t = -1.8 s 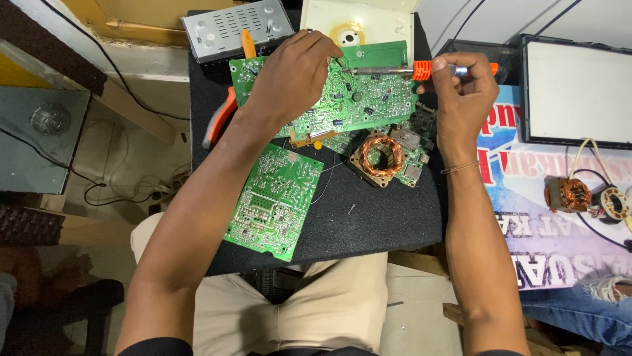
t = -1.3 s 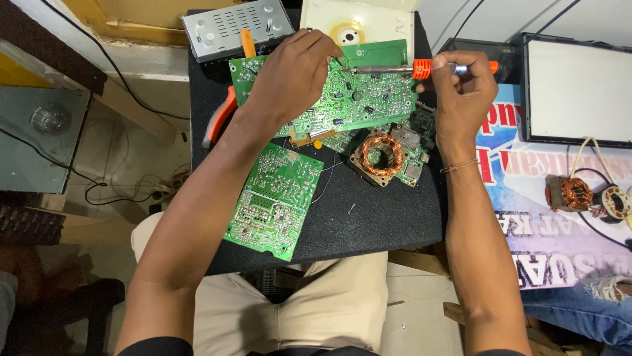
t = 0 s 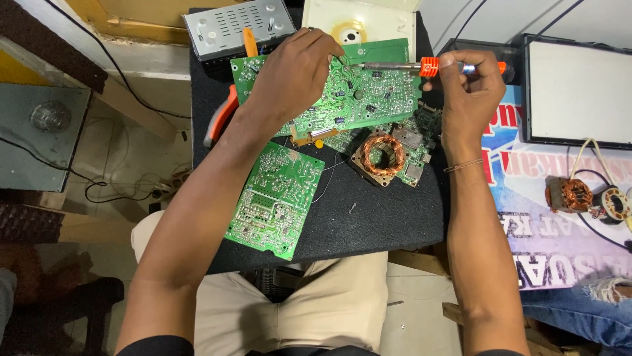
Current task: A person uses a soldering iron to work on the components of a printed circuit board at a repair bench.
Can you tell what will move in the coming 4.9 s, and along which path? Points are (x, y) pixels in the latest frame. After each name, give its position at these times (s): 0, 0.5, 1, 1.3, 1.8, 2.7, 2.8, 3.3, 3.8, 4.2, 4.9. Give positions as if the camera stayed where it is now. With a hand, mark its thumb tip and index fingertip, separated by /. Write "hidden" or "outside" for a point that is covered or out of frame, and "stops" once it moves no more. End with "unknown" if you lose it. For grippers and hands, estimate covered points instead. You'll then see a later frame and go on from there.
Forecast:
left hand: (324, 52)/(338, 52) (325, 52)/(338, 52) (325, 54)/(338, 52) (325, 53)/(338, 53) (324, 53)/(338, 54) (324, 54)/(338, 55) (324, 54)/(339, 56) (325, 55)/(339, 57) (334, 59)/(341, 58) stops

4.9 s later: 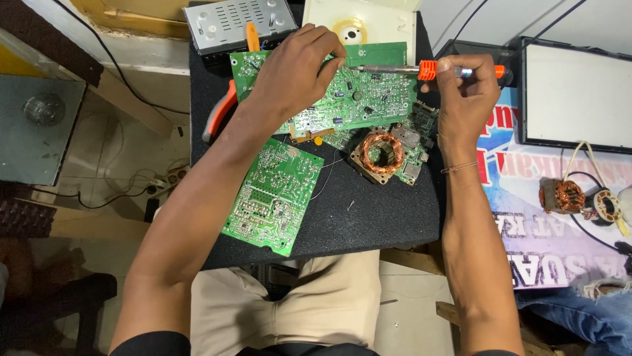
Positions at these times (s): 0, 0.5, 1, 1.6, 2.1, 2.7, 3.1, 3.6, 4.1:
left hand: (340, 58)/(338, 57) (338, 60)/(336, 60) (338, 61)/(336, 62) (339, 60)/(336, 61) (339, 60)/(336, 61) (338, 60)/(335, 60) (338, 59)/(335, 58) (335, 39)/(345, 31) (334, 42)/(340, 41)
right hand: (441, 58)/(446, 65) (441, 58)/(446, 66) (442, 59)/(447, 66) (441, 61)/(449, 65) (442, 59)/(446, 66) (442, 58)/(447, 64) (442, 58)/(448, 64) (450, 57)/(455, 66) (429, 64)/(434, 68)

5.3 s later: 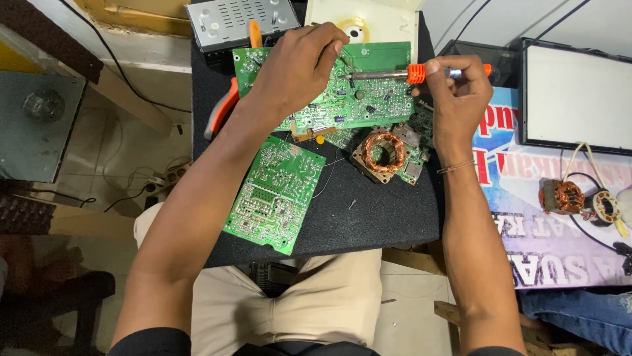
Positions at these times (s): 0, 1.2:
orange-handled soldering iron: (417, 73) (444, 64)
right hand: (430, 62)/(434, 67) (468, 52)/(465, 65)

